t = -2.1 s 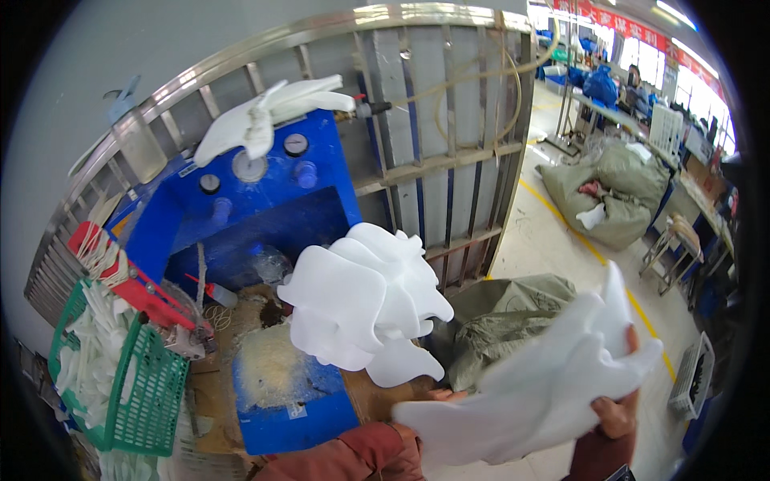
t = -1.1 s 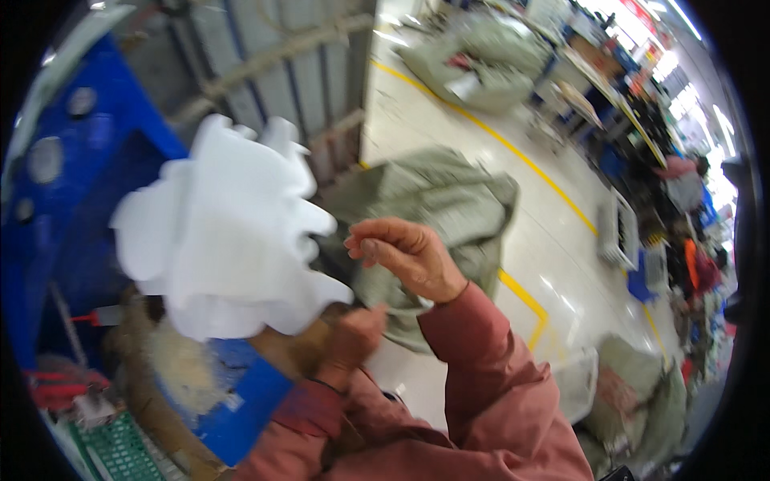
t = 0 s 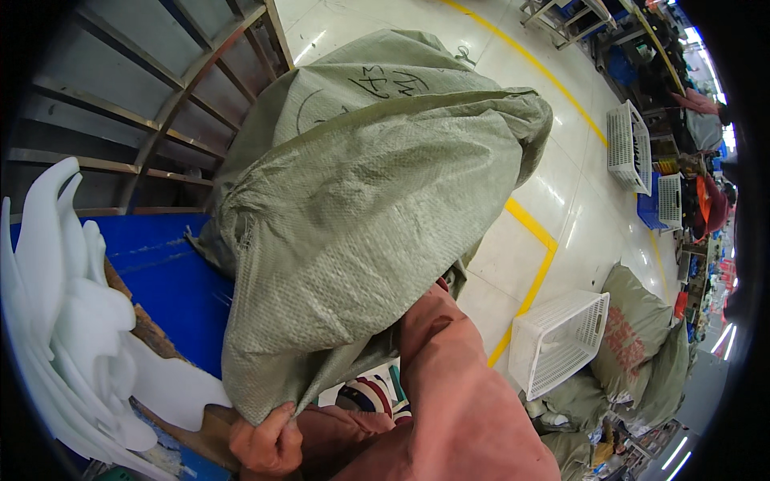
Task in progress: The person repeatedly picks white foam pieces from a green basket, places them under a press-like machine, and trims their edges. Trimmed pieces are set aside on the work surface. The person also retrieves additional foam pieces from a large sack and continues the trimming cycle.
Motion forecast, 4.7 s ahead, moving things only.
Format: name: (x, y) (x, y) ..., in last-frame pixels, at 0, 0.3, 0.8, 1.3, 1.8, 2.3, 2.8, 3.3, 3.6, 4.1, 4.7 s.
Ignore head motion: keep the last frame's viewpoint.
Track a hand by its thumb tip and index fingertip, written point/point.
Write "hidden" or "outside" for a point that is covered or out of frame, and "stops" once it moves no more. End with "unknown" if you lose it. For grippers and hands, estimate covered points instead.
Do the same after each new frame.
small bunch of white foam panels: hidden hidden (450, 290) (458, 434) hidden hidden hidden hidden hidden hidden hidden
large gray-green woven sack: (367, 216) (370, 219) (398, 242) (284, 246) (368, 202) (378, 247) (374, 225) (353, 220) (362, 199) (393, 263) (415, 251)
left hand: (282, 420)/(282, 407) (281, 412)/(280, 398) (296, 393)/(297, 384) (325, 364)/(320, 356) (327, 366)/(327, 356) (297, 391)/(297, 381) (274, 405)/(272, 391) (291, 417)/(288, 406) (296, 411)/(294, 402) (276, 404)/(273, 392) (284, 424)/(283, 412)
right hand: (385, 230)/(410, 221) (399, 234)/(415, 221) (480, 306)/(475, 284) (559, 438)/(576, 351) outside/(139, 437) (422, 282)/(415, 274) (364, 239)/(360, 225) (361, 229)/(359, 218) (371, 235)/(368, 224) (393, 251)/(388, 238) (505, 205)/(536, 192)

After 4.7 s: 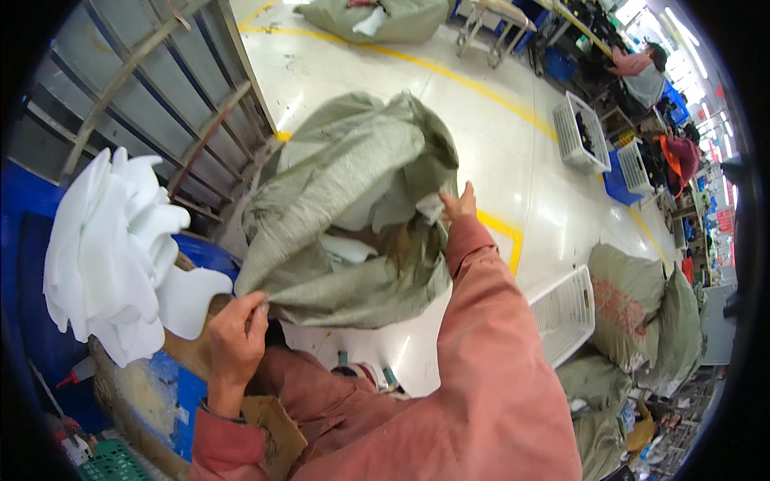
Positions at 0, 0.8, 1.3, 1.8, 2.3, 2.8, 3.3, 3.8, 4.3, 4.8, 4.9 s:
large gray-green woven sack: (355, 216) (338, 181) (315, 205) (319, 206) (339, 184) (330, 206) (329, 204) (328, 207) (328, 214) (313, 207) (307, 210)
left hand: (260, 308)/(260, 297) (186, 280)/(187, 264) (185, 299)/(183, 285) (183, 312)/(179, 300) (200, 293)/(200, 272) (201, 375)/(197, 363) (287, 328)/(265, 289) (286, 277)/(269, 271) (277, 275)/(247, 269) (283, 283)/(256, 275) (282, 282)/(256, 274)
right hand: (439, 194)/(466, 180) (465, 118)/(459, 106) (472, 68)/(459, 59) (453, 116)/(447, 93) (446, 146)/(444, 119) (455, 177)/(456, 152) (409, 174)/(408, 153) (426, 140)/(426, 126) (358, 245)/(355, 239) (293, 157)/(288, 157) (273, 141)/(269, 144)

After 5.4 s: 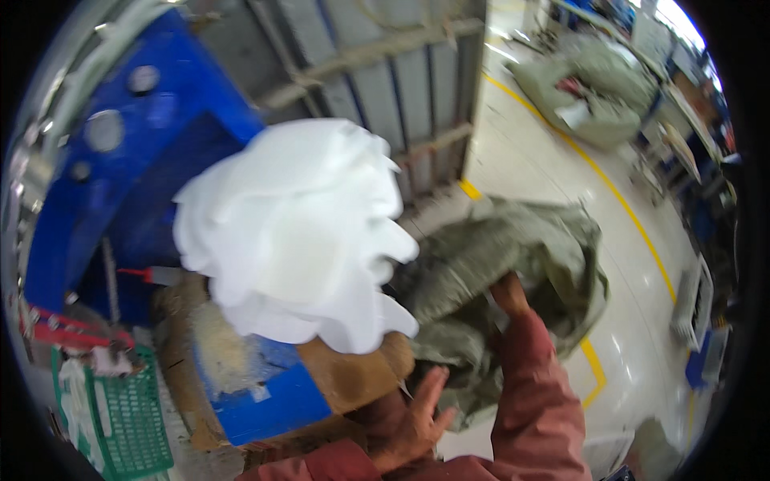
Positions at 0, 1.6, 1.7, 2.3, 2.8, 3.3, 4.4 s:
large gray-green woven sack: (499, 295) (456, 369) stops
white winged foam panel: hidden hidden hidden hidden (307, 215) (341, 189) (268, 431)
left hand: (451, 409)/(441, 372) (290, 462)/(296, 462) (291, 461)/(297, 461) (286, 465)/(287, 465) (266, 456)/(272, 444) (286, 461)/(289, 443) (231, 464)/(224, 431)
right hand: (484, 277)/(485, 265) (431, 411)/(433, 410) (431, 410)/(433, 409) (459, 410)/(456, 403) (320, 188)/(299, 143) (342, 128)/(317, 115) (304, 431)/(290, 415)

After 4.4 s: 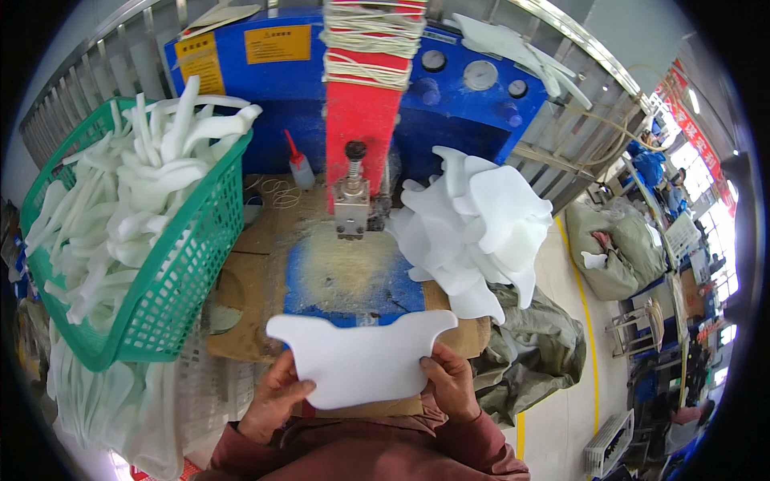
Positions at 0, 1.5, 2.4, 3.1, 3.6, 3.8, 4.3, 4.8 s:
white winged foam panel: (361, 361) (280, 302) (283, 308) (325, 288) (353, 277) (367, 277) (338, 269) (365, 285)
left hand: (316, 384)/(314, 345) (233, 306)/(226, 274) (234, 317)/(229, 285) (270, 291)/(271, 264) (302, 277)/(306, 260) (312, 274)/(316, 259) (286, 261)/(287, 239) (309, 279)/(309, 253)
right hand: (422, 364)/(414, 347) (343, 274)/(333, 269) (343, 283)/(332, 277) (385, 264)/(376, 254) (418, 255)/(411, 241) (431, 251)/(423, 237) (402, 240)/(397, 230) (432, 262)/(424, 246)

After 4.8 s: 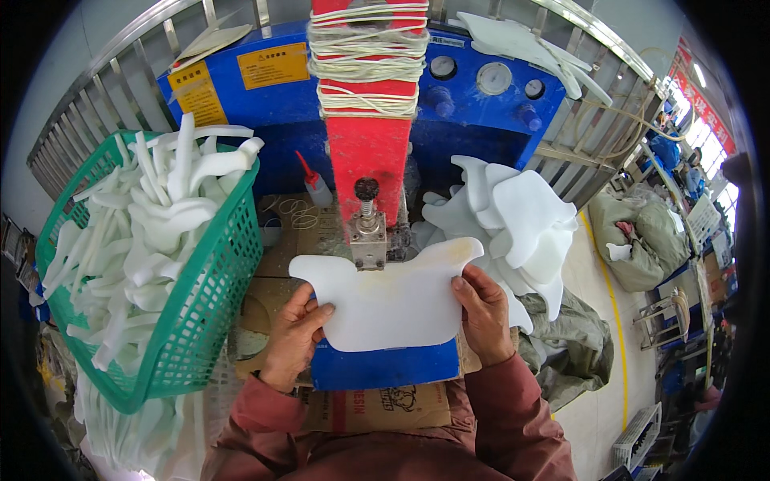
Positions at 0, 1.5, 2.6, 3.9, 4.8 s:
white winged foam panel: (390, 307) (442, 340) (384, 368) (376, 377) (376, 377)
narrow contoured white foam strip: hidden hidden (24, 259) (364, 397) (365, 366)
left hand: (332, 306)/(331, 277) (385, 346)/(382, 339) (29, 274)/(24, 253) (317, 383)/(317, 365) (311, 362)/(309, 352)
right hand: (457, 281)/(448, 265) (497, 333)/(491, 324) (453, 357)/(452, 351) (392, 420)/(376, 392) (384, 387)/(364, 362)

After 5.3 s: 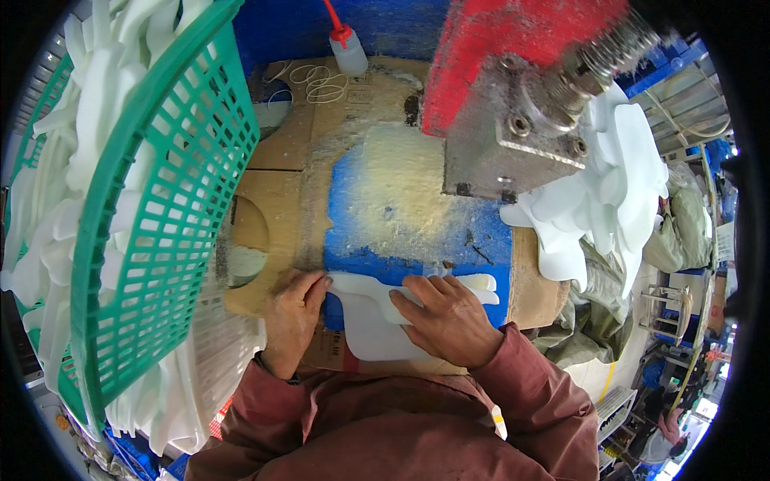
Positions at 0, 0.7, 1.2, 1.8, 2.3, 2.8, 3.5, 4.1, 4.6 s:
white winged foam panel: (391, 329) (391, 329) (391, 329) (391, 329) (391, 329) (391, 329) (391, 329) (391, 329) (422, 316)
narrow contoured white foam strip: (397, 302) (404, 292) (414, 302) (414, 301) (412, 299) (413, 297) (401, 291) (400, 288) (419, 277)
left hand: (325, 283)/(320, 275) (380, 290)/(383, 279) (395, 307)/(390, 288) (394, 306)/(392, 284) (394, 305)/(390, 284) (413, 311)/(415, 290) (437, 308)/(442, 285) (434, 307)/(442, 281) (439, 282)/(439, 265)
right hand: (413, 325)/(400, 297) (418, 313)/(406, 292) (470, 309)/(470, 293) (467, 319)/(468, 307) (465, 285)/(466, 276) (461, 279)/(465, 269) (482, 284)/(483, 280) (483, 275)/(488, 273) (487, 266)/(492, 262)

